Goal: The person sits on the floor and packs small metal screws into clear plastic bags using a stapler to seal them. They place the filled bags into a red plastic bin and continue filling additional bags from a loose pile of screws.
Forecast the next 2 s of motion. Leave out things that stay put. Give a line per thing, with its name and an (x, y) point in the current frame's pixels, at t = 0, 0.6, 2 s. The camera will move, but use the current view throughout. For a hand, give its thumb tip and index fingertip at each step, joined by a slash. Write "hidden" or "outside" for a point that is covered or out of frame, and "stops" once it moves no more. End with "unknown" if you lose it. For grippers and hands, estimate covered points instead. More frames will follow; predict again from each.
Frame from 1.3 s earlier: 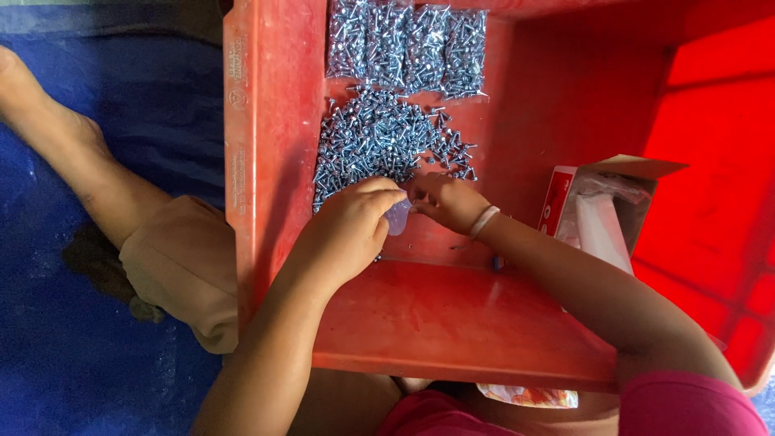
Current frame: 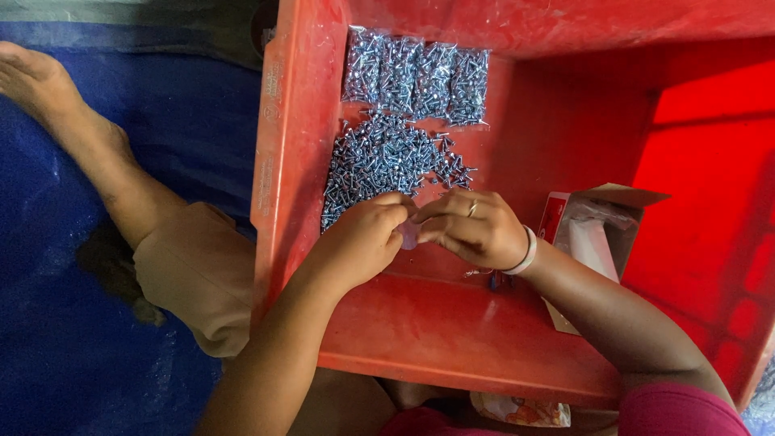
right hand: (424, 232)/(421, 232) (426, 204)/(415, 193) (453, 198)/(447, 188)

